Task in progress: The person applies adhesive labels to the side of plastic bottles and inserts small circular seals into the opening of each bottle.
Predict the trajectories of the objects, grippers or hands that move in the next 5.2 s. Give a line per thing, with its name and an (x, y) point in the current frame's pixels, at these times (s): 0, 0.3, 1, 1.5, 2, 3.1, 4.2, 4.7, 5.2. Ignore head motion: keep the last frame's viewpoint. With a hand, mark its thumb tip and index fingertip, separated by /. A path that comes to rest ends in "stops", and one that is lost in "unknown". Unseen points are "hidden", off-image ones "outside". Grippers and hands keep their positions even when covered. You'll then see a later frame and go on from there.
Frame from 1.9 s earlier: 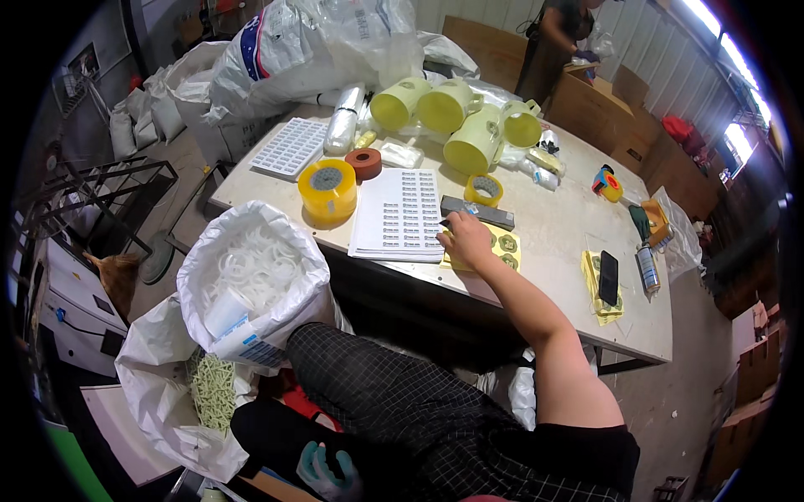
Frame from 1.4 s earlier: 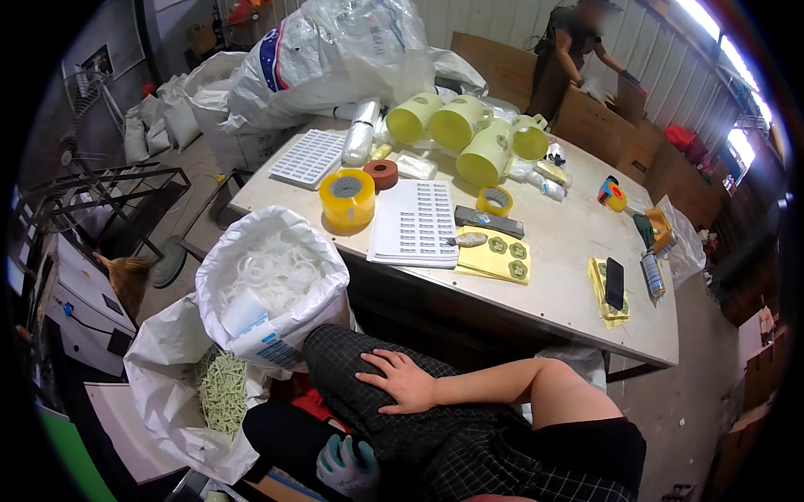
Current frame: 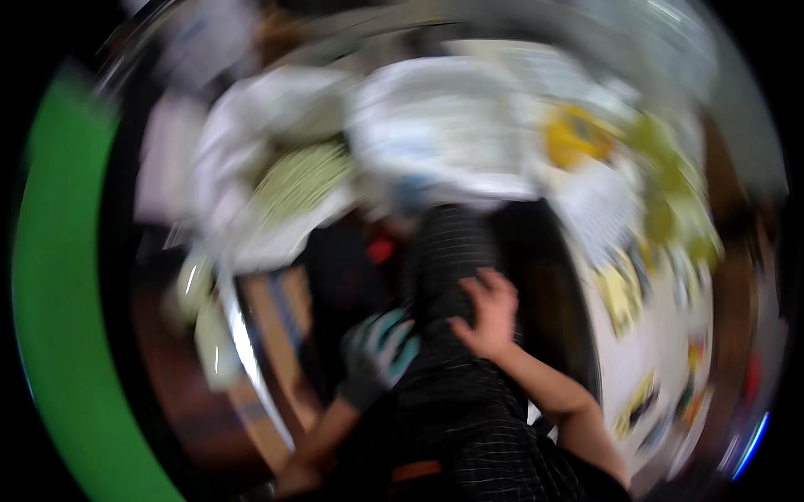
pale green plastic flask shell with handle: (217, 345) (217, 345) (172, 324) (404, 345) (396, 340) (419, 311) (407, 304) (411, 310) (411, 310)
pale green plastic sprue: hidden hidden hidden (406, 313) (417, 350) hidden hidden hidden hidden
translucent white seal ring: hidden hidden hidden hidden hidden hidden (404, 292) (414, 311) (414, 311)
left hand: (410, 342)/(405, 324) (265, 325)/(237, 323) (247, 372)/(234, 360) (376, 356)/(327, 306) (414, 363)/(398, 339) (438, 334)/(396, 277) (406, 319)/(392, 300) (394, 256)/(385, 242) (407, 189)/(402, 181)
right hand: (457, 320)/(467, 281) (469, 323)/(477, 282) (365, 311)/(377, 225) (406, 365)/(420, 278) (398, 369)/(398, 300) (478, 169)/(484, 167) (420, 351)/(424, 326) (444, 274)/(443, 256) (444, 242)/(442, 237)

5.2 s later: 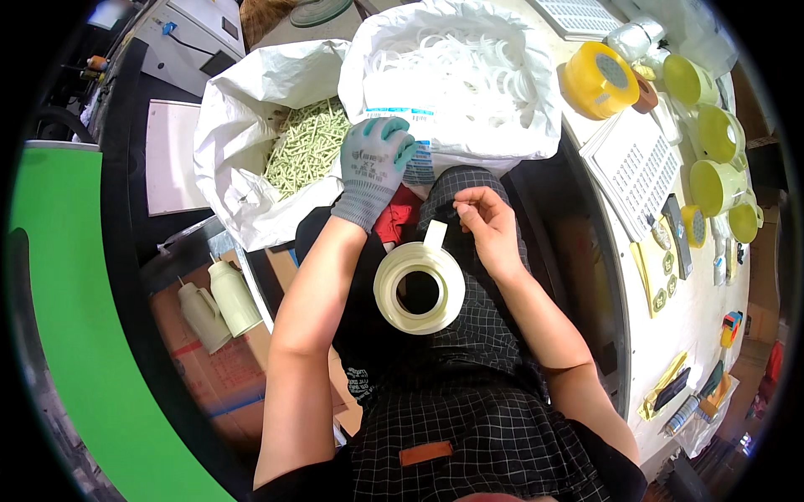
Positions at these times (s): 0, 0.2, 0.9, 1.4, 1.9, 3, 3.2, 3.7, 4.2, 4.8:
pale green plastic flask shell with handle: (418, 286) (418, 286) (434, 289) (429, 293) (466, 315) (416, 252) (416, 252) (427, 248) (430, 270) (436, 270)
small tape-wrapped blade: (661, 235) (661, 235) (661, 235) (661, 235) (661, 235) (640, 173) (638, 167) (549, 224) (468, 285) (466, 278)
clear label with black text: hidden hidden hidden hidden hidden (629, 157) (628, 151) (527, 202) (435, 278) (440, 279)
left hand: (412, 146)/(404, 139) (402, 169)/(395, 160) (365, 287)/(363, 280) (364, 291)/(355, 284) (386, 319)/(382, 300) (587, 240)/(609, 195) (588, 241)/(609, 196) (512, 323)/(518, 293) (449, 334)/(438, 319) (456, 330)/(440, 302)
right hand: (457, 204)/(454, 198) (468, 221)/(465, 215) (474, 365)/(493, 282) (465, 356)/(472, 308) (493, 277)/(494, 214) (633, 172)/(636, 166) (634, 169)/(635, 157) (544, 230)/(535, 204) (470, 295)/(444, 276) (485, 293)/(463, 269)

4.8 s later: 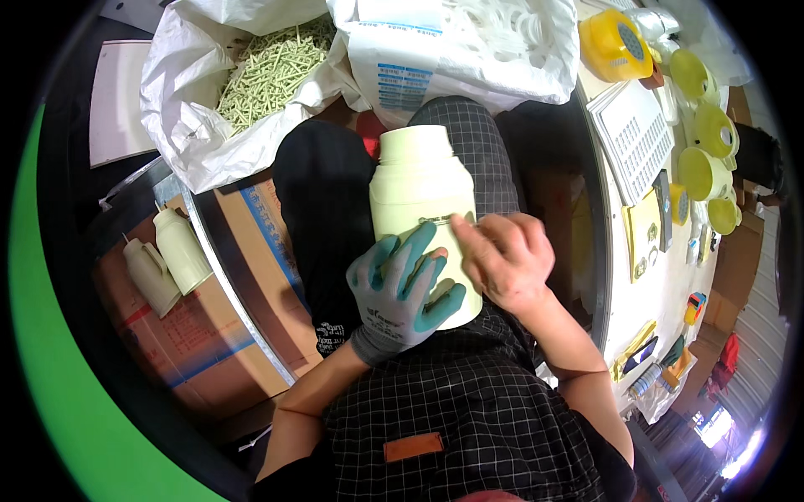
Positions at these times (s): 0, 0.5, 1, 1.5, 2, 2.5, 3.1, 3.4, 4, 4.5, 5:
pale green plastic flask shell with handle: (423, 211) (410, 230) (481, 233) (481, 233) (481, 233) (481, 233) (464, 231) (430, 234) (438, 231) (631, 225) (701, 271)
small tape-wrapped blade: (470, 222) (462, 249) (640, 275) (642, 278) (642, 270) (655, 302) (556, 219) (472, 201) (452, 193) hidden hidden
green flower-shaped sticker: (641, 269) (641, 269) (641, 269) (641, 269) (640, 268) (656, 299) (546, 252) (443, 245) (434, 241) (628, 194) hidden
left hand: (446, 281)/(432, 249) (374, 182)/(354, 141) (479, 139)/(484, 93) (621, 260)/(629, 245) (620, 260)/(632, 244) (612, 272)/(632, 246) (471, 323)/(475, 289) (438, 304)/(419, 260) (419, 299)/(416, 257) (491, 294)/(491, 256) (408, 243)/(404, 210)
right hand: (482, 240)/(465, 211) (446, 253)/(446, 223) (636, 273)/(636, 266) (638, 264)/(638, 271) (634, 260)/(637, 268) (643, 288)/(648, 294) (533, 218)/(549, 219) (442, 210)/(472, 205) (436, 210)/(472, 178) (576, 257)/(600, 257) (673, 235)/(687, 242)

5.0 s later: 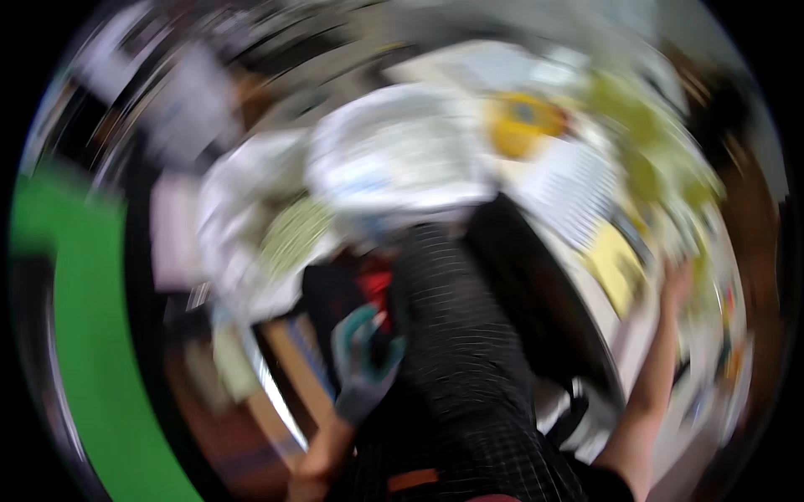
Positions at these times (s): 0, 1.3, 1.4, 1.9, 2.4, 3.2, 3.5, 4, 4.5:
pale green plastic flask shell with handle: (695, 270) (695, 317) stops
pale green plastic flask shell with handle: (205, 376) (442, 314) (431, 341) (409, 362) (285, 264) (423, 341) (412, 330) (401, 320) (396, 325)
pale green plastic sprue: hidden (486, 248) (420, 327) (407, 382) hidden hidden hidden hidden hidden
translucent white seal ring: hidden hidden hidden hidden hidden (439, 164) (410, 229) (397, 316) (393, 322)
left hand: (395, 338)/(381, 312) (367, 374)/(326, 348) (366, 379)/(306, 345) (407, 392)/(390, 370) (299, 287)/(214, 277) (442, 366)/(410, 317) (430, 352)/(384, 303) (411, 344)/(387, 325) (377, 323)/(366, 314)
right hand: (662, 259)/(680, 256) (449, 312)/(453, 246) (405, 368)/(411, 290) (380, 392)/(363, 333) (281, 299)/(252, 250) (433, 166)/(443, 161) (418, 244)/(424, 239) (415, 361)/(411, 329) (402, 360)/(412, 337)

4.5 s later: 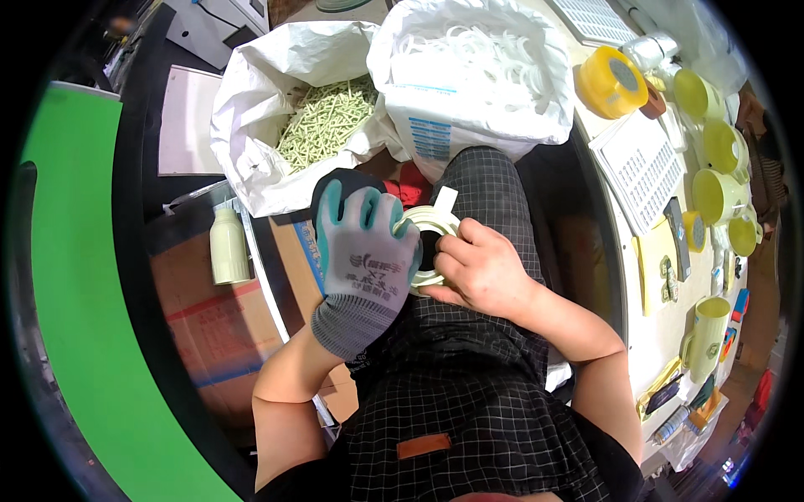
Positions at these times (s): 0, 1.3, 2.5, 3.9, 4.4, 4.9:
pale green plastic flask shell with handle: (427, 247) (430, 244) (449, 254) (427, 274) (418, 228) (418, 228)
small tape-wrapped blade: (671, 281) (671, 281) (671, 281) (671, 281) (668, 271) (644, 178)
small blue and white label: hidden (419, 126) (383, 238) hidden hidden hidden
left hand: (412, 245)/(400, 231) (409, 132)/(404, 117) (376, 250)/(372, 233) (438, 285)/(436, 249) (565, 246)/(584, 207) (595, 236)/(619, 197)
right hand: (432, 293)/(451, 270) (430, 137)/(429, 124) (483, 334)/(507, 256) (436, 201)/(444, 173) (665, 284)/(672, 272) (635, 180)/(643, 180)

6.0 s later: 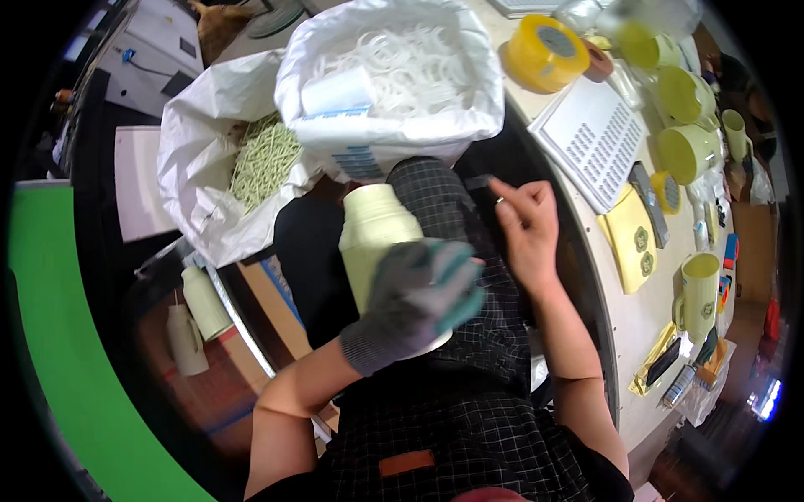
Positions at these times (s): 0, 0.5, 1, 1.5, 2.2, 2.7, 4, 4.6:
pale green plastic flask shell with handle: (383, 251) (392, 269) (388, 269) (392, 283) (392, 286) (392, 286) (392, 286) (383, 291)
small tape-wrapped blade: (500, 202) (422, 279) (423, 282) (433, 277) (649, 267) (633, 262) (420, 306) (416, 318)
clear label with black text: (476, 182) (392, 272) (389, 272) (374, 263) hidden hidden hidden hidden
green flower-shaped sticker: (647, 264) (647, 264) (647, 264) (647, 264) (647, 264) (647, 264) (358, 306) (373, 297)
left hand: (470, 298)/(470, 269) (409, 318)/(382, 298) (410, 313)/(387, 288) (340, 271)/(321, 245) (466, 216)/(466, 165) (589, 287)/(613, 253) (349, 299)/(343, 296) (370, 287)/(356, 291)
right hand: (500, 208)/(497, 184) (417, 282)/(394, 271) (417, 283)/(396, 269) (413, 285)/(418, 264) (636, 267)/(641, 260) (626, 263)/(631, 256) (437, 308)/(420, 285) (414, 321)/(403, 298)

